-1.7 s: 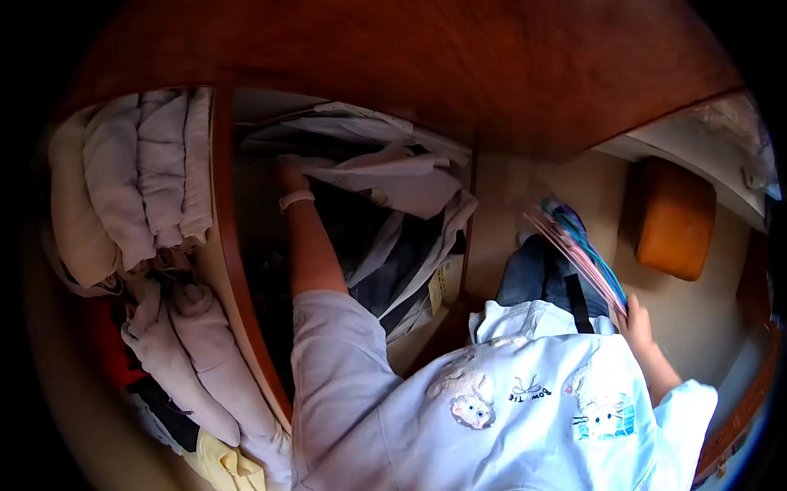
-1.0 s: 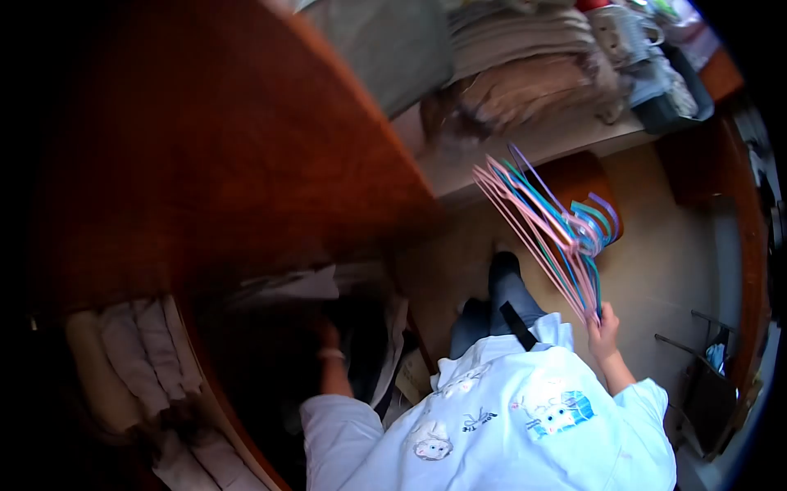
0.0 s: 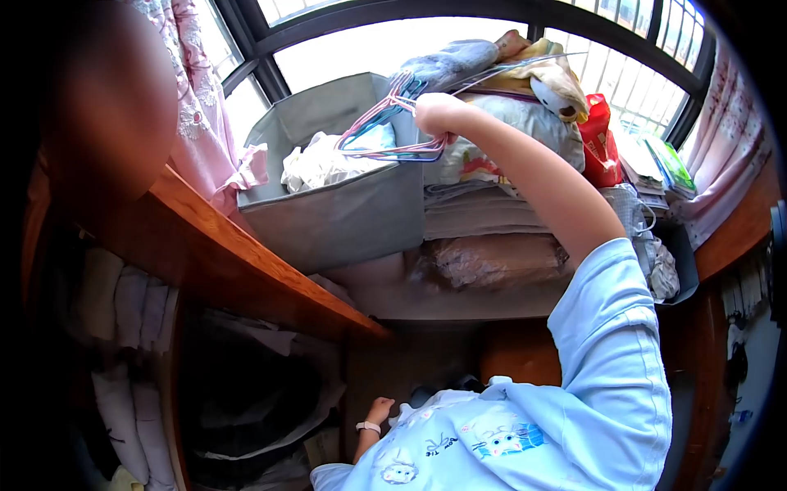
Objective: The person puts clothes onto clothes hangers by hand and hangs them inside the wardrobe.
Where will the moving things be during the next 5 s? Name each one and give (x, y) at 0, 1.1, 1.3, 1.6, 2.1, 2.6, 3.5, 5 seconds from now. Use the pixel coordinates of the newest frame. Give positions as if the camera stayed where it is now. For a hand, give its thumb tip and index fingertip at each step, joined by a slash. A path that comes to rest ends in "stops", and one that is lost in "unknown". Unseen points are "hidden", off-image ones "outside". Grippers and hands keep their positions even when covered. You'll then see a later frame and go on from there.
pink hanger with metal hook: hidden (538, 297) (555, 381) (630, 393) (683, 402) (711, 355) (711, 312) (708, 334)
black printed T-shirt: hidden hidden hidden hidden hidden hidden (691, 280) (670, 293)
cream striped garment: (662, 270) (662, 270) (662, 270) (662, 270) (662, 270) (672, 264) (656, 229) (657, 253)
left hand: (393, 400)/(392, 402) (408, 345)/(452, 306) (522, 300)/(532, 304) (644, 353)/(645, 350) (688, 323)/(679, 323) (683, 284)/(688, 261) (660, 245)/(653, 233) (664, 295)/(663, 284)
right hand: (427, 126)/(428, 134) (556, 400)/(549, 385) (569, 441)/(567, 427) (623, 446)/(624, 423) (675, 432)/(668, 427) (704, 378)/(700, 374) (716, 337)/(714, 330) (709, 357)/(706, 353)

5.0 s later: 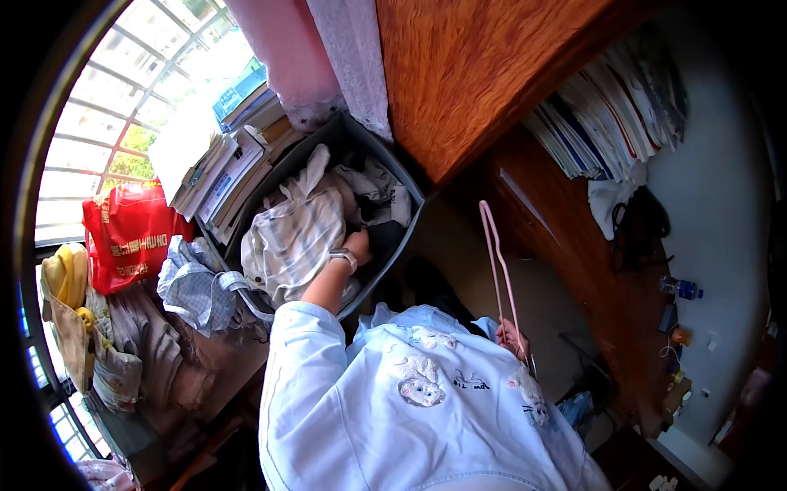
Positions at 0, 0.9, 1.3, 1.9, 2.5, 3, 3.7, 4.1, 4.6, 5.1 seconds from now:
pink hanger with metal hook: (502, 276) (206, 387) outside outside outside outside outside outside outside outside
black printed T-shirt: (384, 238) (308, 453) outside outside outside outside outside outside outside outside
left hand: (370, 255)/(365, 231) (309, 426)/(293, 409) (371, 479)/(361, 478) outside outside outside outside outside outside outside
right hand: (501, 340)/(502, 318) (315, 433)/(268, 413) outside outside outside outside outside outside outside outside

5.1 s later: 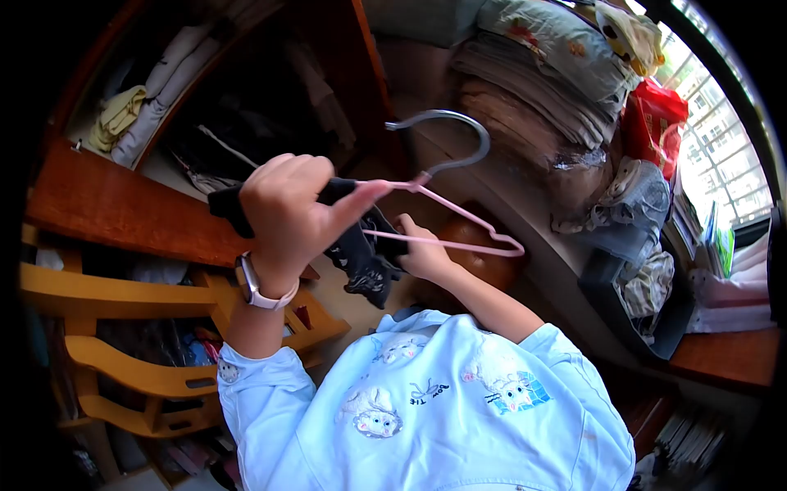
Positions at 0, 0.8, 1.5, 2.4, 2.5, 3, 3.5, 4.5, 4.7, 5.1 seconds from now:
pink hanger with metal hook: (418, 218) (395, 178) (439, 182) (478, 201) (497, 209) (756, 224) (693, 191) hidden hidden hidden
black printed T-shirt: (350, 239) (409, 223) (411, 228) (462, 237) (475, 239) (748, 185) (684, 150) (690, 154) stops
blue wire hanger: hidden hidden hidden hidden hidden hidden hidden (648, 19) (650, 22) (667, 10)
right hand: (399, 252)/(399, 225) (492, 199)/(496, 204) (489, 198)/(501, 202) (526, 226)/(522, 231) (539, 239)/(532, 245) (756, 236)/(744, 239) (694, 201)/(689, 197) (663, 284)/(665, 282) (659, 275)/(661, 272) (655, 287)/(655, 285)

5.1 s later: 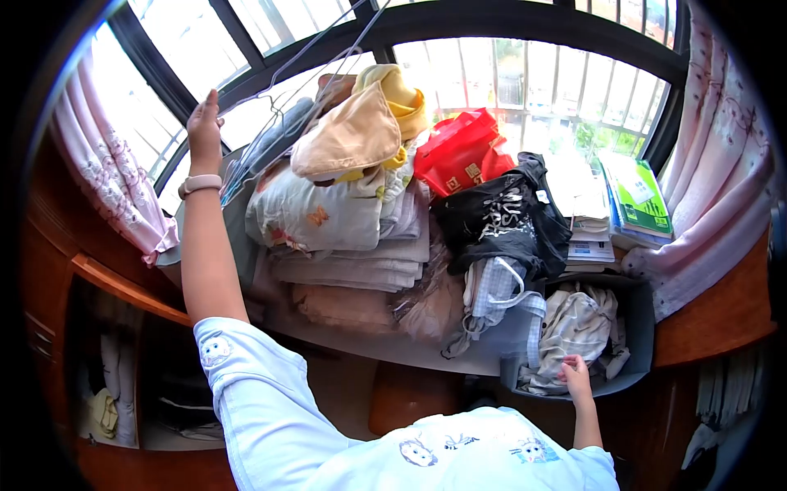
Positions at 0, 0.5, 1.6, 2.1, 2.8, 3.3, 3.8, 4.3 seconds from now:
blue wire hanger: (307, 86) (388, 150) (398, 150) (393, 171) (419, 204) (416, 194) (423, 191) (493, 207)
pair of pale teal and pink wire hangers: (271, 129) (285, 150) (277, 196) (303, 225) (334, 229) (327, 231) (314, 231) (233, 196)
left hand: (214, 91)/(216, 108) (326, 165)/(306, 168) (299, 181)/(301, 196) (324, 226)/(322, 236) (349, 237)/(347, 260) (367, 255)/(348, 242) (315, 272)/(318, 243) (240, 234)/(241, 223)
right hand: (561, 366)/(563, 358) (497, 239)/(509, 187) (470, 170)/(483, 163) (477, 209)/(499, 199) (503, 246)/(525, 233) (495, 235)/(515, 221) (515, 223)/(537, 210) (561, 246)/(581, 242)

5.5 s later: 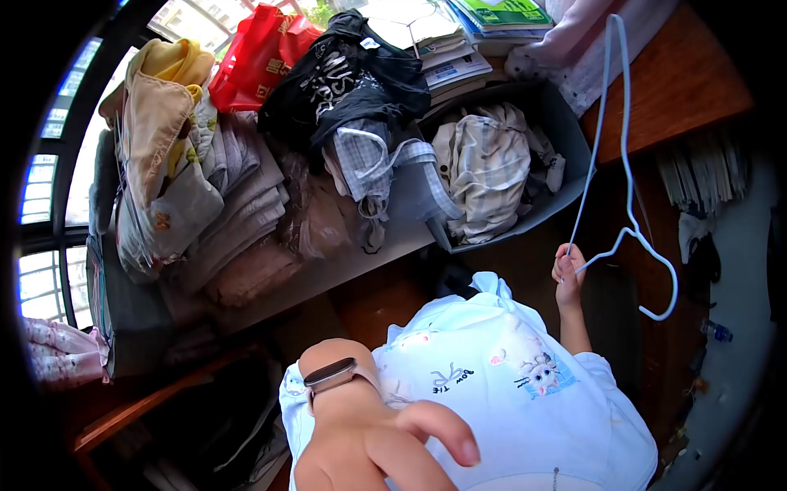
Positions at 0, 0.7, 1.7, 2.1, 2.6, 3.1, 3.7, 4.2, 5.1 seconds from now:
cream striped garment: (483, 169) (483, 169) (484, 163) (580, 125) (536, 150) hidden hidden hidden hidden
blue wire hanger: (611, 172) (502, 233) (462, 314) (416, 293) (408, 309) (405, 326) (412, 306) (407, 265) (592, 113)
white baseball cap: hidden hidden hidden (483, 157) (474, 161) (543, 163) (541, 159) (548, 148) (548, 148)
black garment with pink stripes: hidden hidden hidden hidden hidden (478, 114) (478, 114) (478, 114) (510, 91)
left hand: outside outside (503, 399)/(494, 351) (466, 349)/(454, 307) (469, 352)/(451, 315) (465, 362)/(444, 328) (476, 342)/(453, 308) (523, 227)/(472, 210) (491, 89)/(486, 88)
right hand: (562, 255)/(559, 258) (545, 295)/(540, 281) (471, 183)/(485, 147) (591, 128)/(592, 111) (466, 174)/(446, 144) (541, 160)/(529, 160) (527, 131)/(529, 122) (514, 247)/(474, 213) (607, 183)/(596, 163)

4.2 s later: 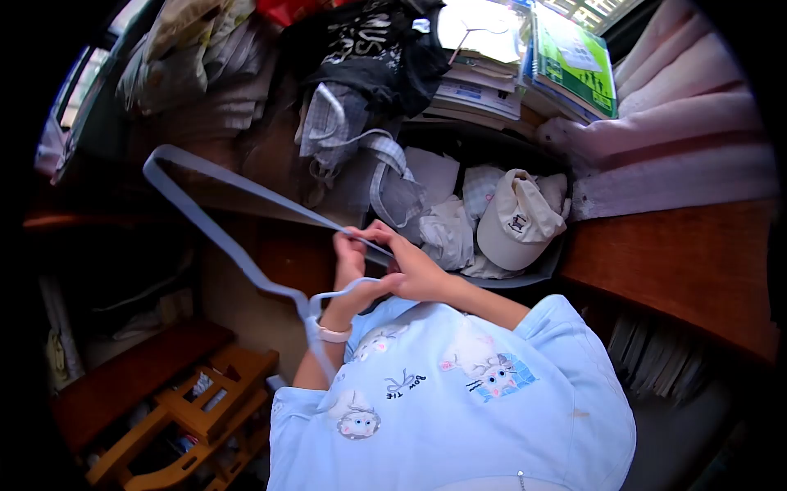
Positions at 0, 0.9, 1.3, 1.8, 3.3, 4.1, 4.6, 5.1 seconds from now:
blue wire hanger: (277, 239) (580, 224) (637, 141) (140, 425) (138, 385) (164, 403) stops
black garment with pink stripes: (486, 147) (510, 148) hidden outside (145, 379) (136, 417) (137, 410) (131, 409)
left hand: (401, 279)/(367, 229) (484, 131)/(480, 127) unknown
right hand: (388, 289)/(378, 234) (539, 298)/(546, 271) (471, 221)/(526, 166) (200, 450)/(183, 435) (157, 379)/(143, 371) (192, 426)/(189, 406) (194, 426)/(190, 404) (198, 427)/(191, 401)

